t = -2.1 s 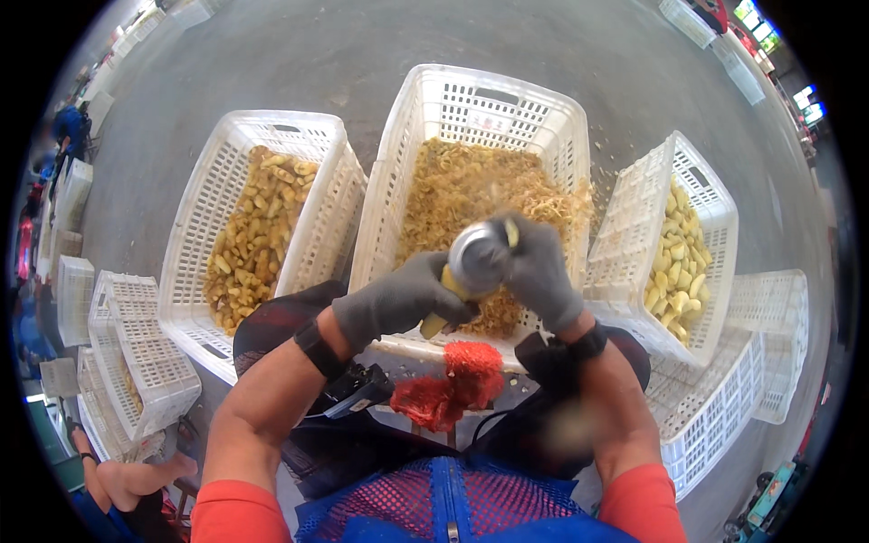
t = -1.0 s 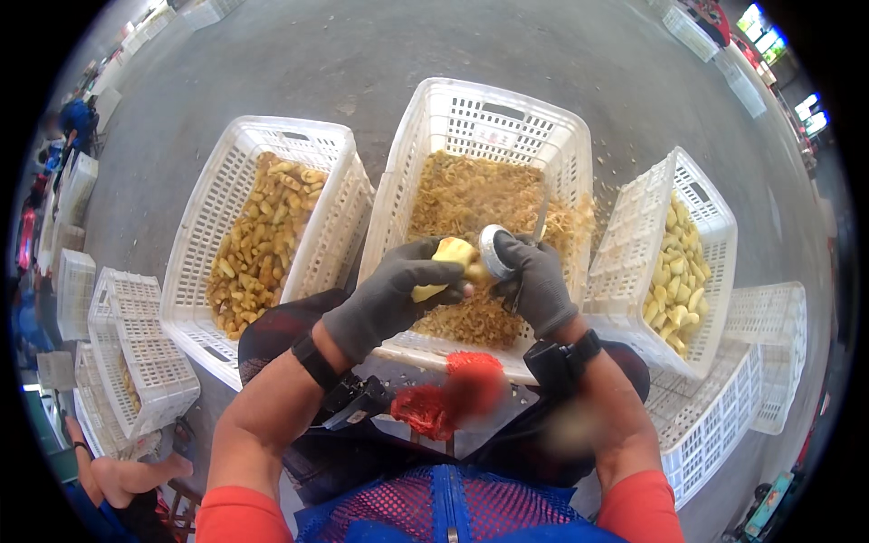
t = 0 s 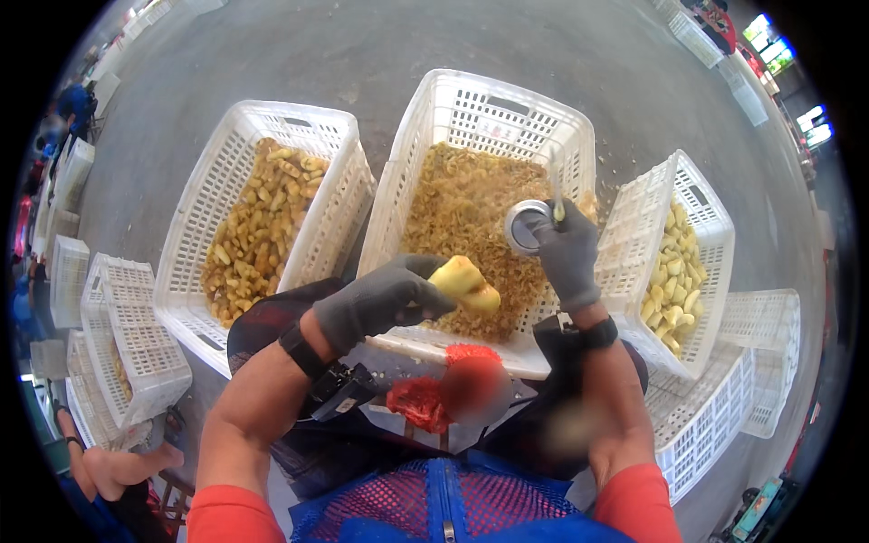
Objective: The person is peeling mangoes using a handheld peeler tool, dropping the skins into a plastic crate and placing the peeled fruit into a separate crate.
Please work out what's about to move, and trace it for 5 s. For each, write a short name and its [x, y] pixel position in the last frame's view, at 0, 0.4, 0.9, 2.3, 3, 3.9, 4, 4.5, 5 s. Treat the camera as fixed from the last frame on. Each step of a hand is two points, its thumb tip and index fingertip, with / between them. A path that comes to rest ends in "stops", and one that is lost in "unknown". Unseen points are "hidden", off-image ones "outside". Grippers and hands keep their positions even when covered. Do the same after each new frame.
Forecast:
knobby yellow ginger piece: [463, 282] [458, 273] [449, 232] [447, 233] [442, 238] [454, 281] [449, 274] [450, 253] [451, 263]
round metal peeler: [528, 227] [507, 255] [476, 303] [461, 295] [491, 248] [515, 225] [519, 223] [501, 239] [522, 226]
small paring knife: [555, 187] [539, 208] [464, 248] [454, 243] [536, 208] [539, 196] [562, 189] [545, 215] [561, 202]
left hand: [449, 306]/[465, 293] [451, 291]/[460, 287] [455, 258]/[460, 237] [459, 265]/[453, 236] [452, 254]/[449, 232] [450, 302]/[453, 285] [446, 295]/[448, 272] [432, 268]/[443, 240] [446, 279]/[450, 247]
right hand: [528, 219]/[532, 215] [511, 242]/[511, 240] [474, 292]/[482, 284] [465, 271]/[474, 273] [499, 237]/[494, 235] [512, 220]/[515, 214] [522, 215]/[520, 211] [513, 232]/[510, 227] [528, 219]/[522, 216]

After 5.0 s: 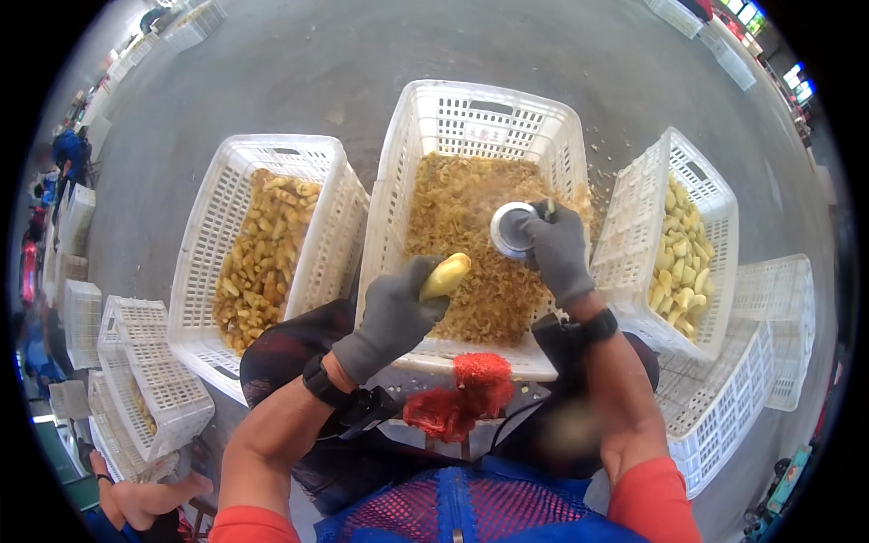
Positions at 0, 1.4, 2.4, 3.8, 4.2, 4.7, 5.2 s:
knobby yellow ginger piece: [445, 277] [450, 257] [443, 271] [452, 256] [458, 254] [458, 258] [457, 261]
round metal peeler: [513, 231] [501, 233] [506, 239] [521, 237] [494, 253] [487, 268] [494, 255]
small paring knife: [550, 201] [550, 185] [532, 208] hidden [535, 226] [524, 227] [522, 210]
left hand: [443, 293]/[442, 261] [458, 308]/[449, 288] [447, 315]/[443, 300] [455, 298]/[444, 284] [465, 296]/[455, 282] [445, 289]/[437, 271] [441, 297]/[440, 277]
right hand: [517, 222]/[512, 220] [505, 219]/[495, 223] [509, 227]/[507, 227] [522, 225]/[521, 233] [501, 234]/[486, 251] [489, 244]/[480, 260] [497, 235]/[497, 246]

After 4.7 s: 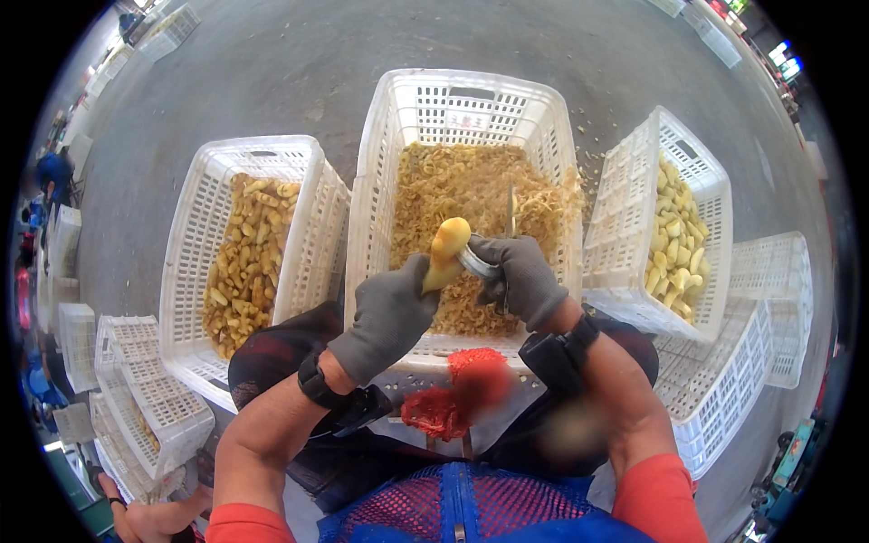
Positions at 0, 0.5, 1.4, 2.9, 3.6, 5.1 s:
knobby yellow ginger piece: [445, 254] [445, 257] [450, 248] [436, 270] [439, 246] [433, 242]
round metal peeler: [477, 262] [482, 247] [490, 248] [516, 215] [492, 243] [495, 243]
small paring knife: [513, 217] [510, 198] [529, 219] [553, 189] [542, 195] [542, 191]
left hand: [434, 286]/[425, 269] [430, 295]/[428, 275] [457, 297]/[459, 268] [424, 299]/[425, 273] [448, 294]/[447, 265] [439, 290]/[437, 261]
right hand: [477, 237]/[469, 254] [485, 227]/[486, 238] [497, 228]/[475, 245] [514, 209]/[519, 210] [500, 223]/[493, 237] [504, 228]/[498, 236]

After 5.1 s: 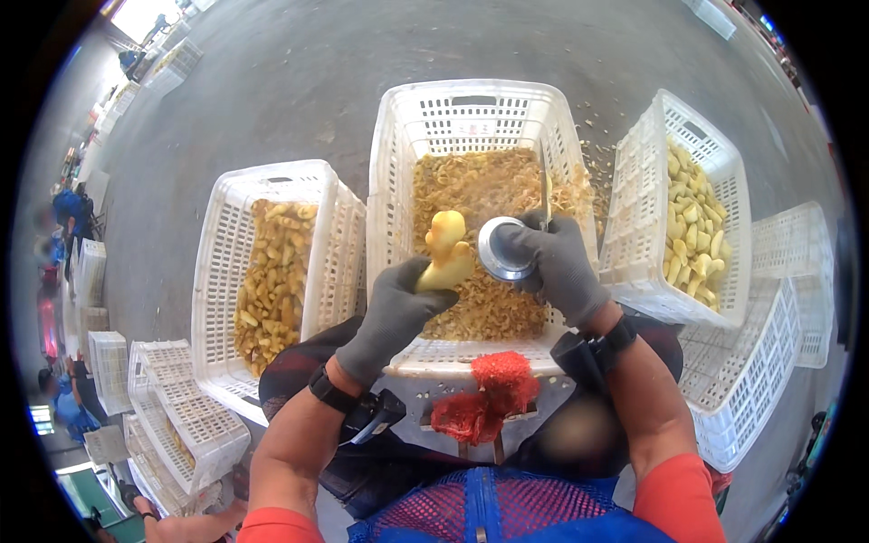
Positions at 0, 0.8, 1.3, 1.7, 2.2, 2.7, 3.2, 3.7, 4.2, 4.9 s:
knobby yellow ginger piece: [447, 252] [454, 272] [449, 259] [450, 251] [451, 262] [473, 286] [448, 257] [462, 254] [472, 263] [444, 257]
round metal peeler: [505, 248] [504, 248] [516, 251] [492, 311] [492, 303] [501, 316] [520, 279] [501, 262] [499, 264] [537, 231]
small paring knife: [546, 193] [537, 207] [563, 193] [463, 281] [480, 272] [473, 277] [549, 218] [540, 213] [530, 227] [574, 183]
left hand: [456, 298]/[453, 270] [455, 330]/[463, 309] [451, 308]/[465, 302] [451, 318]/[462, 309] [454, 319]/[459, 315] [471, 338]/[481, 318] [466, 298]/[462, 282] [471, 292]/[470, 278] [438, 285]/[440, 281] [452, 291]/[455, 265]
right hand: [512, 233]/[508, 241] [515, 231]/[511, 235] [524, 233]/[520, 231] [491, 294]/[498, 283] [493, 290]/[493, 275] [490, 303]/[488, 288] [522, 259]/[516, 260] [504, 240]/[486, 260] [499, 243]/[494, 253] [541, 213]/[538, 222]

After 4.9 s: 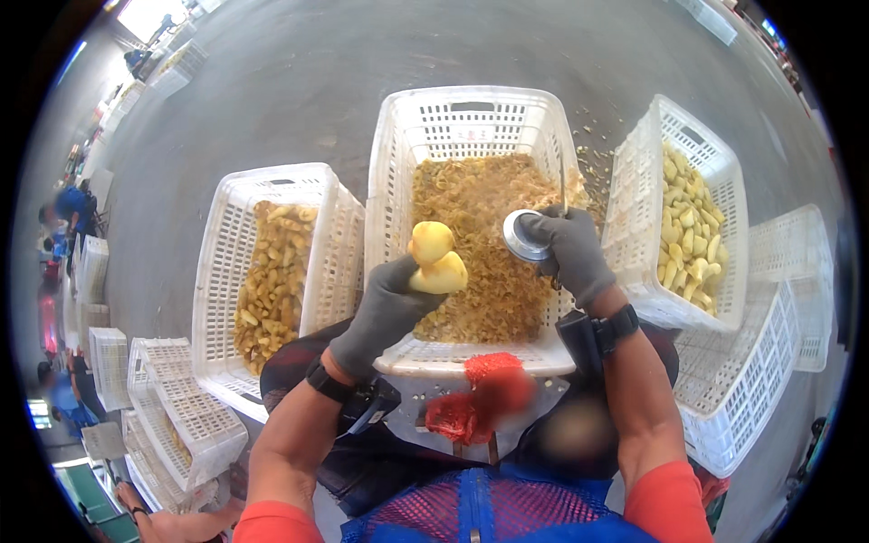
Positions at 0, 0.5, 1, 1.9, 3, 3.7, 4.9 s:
knobby yellow ginger piece: [436, 259] [458, 269] [470, 261] [457, 252] [441, 267] [454, 276] [435, 264]
round metal peeler: [527, 235] [518, 240] [514, 226] [496, 237] [487, 246] [492, 233] [471, 243]
small paring knife: [563, 187] [569, 185] [575, 180] [536, 204] [533, 224] [539, 183] [511, 224]
left hand: [443, 292]/[446, 268] [467, 321]/[478, 296] [483, 300]/[485, 271] [484, 288]/[483, 270] [452, 285]/[470, 283] [454, 287]/[471, 286] [425, 251]/[451, 253]
right hand: [531, 217]/[528, 227] [528, 221]/[505, 224] [535, 199]/[515, 206] [505, 227]/[513, 219] [493, 240]/[499, 232] [500, 214]/[492, 220] [473, 235]/[486, 229]

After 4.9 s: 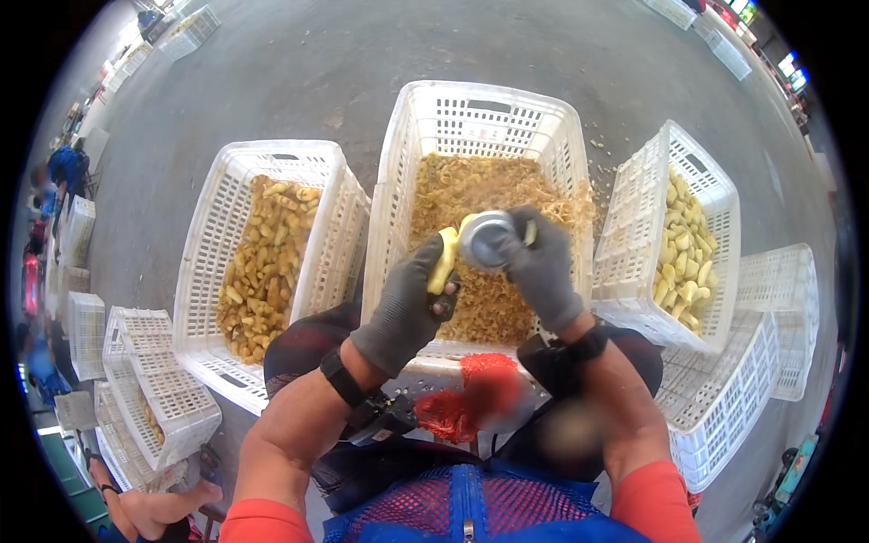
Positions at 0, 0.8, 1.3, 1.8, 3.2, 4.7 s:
knobby yellow ginger piece: [447, 257] [485, 272] [471, 291] [470, 300] [488, 299] [480, 306]
round metal peeler: [487, 239] [504, 231] [488, 261] [488, 271] [514, 251] [514, 267]
small paring knife: [530, 225] [545, 183] [487, 227] [487, 235] [554, 197] [549, 257]
left hand: [439, 241]/[463, 247] [491, 306]/[498, 288] [473, 312]/[474, 297] [468, 318]/[462, 301] [480, 331]/[478, 289] [465, 339]/[474, 312]
right hand: [491, 231]/[503, 227] [510, 216]/[501, 223] [492, 255]/[497, 237] [490, 262]/[494, 247] [518, 240]/[513, 241] [518, 256]/[523, 239]

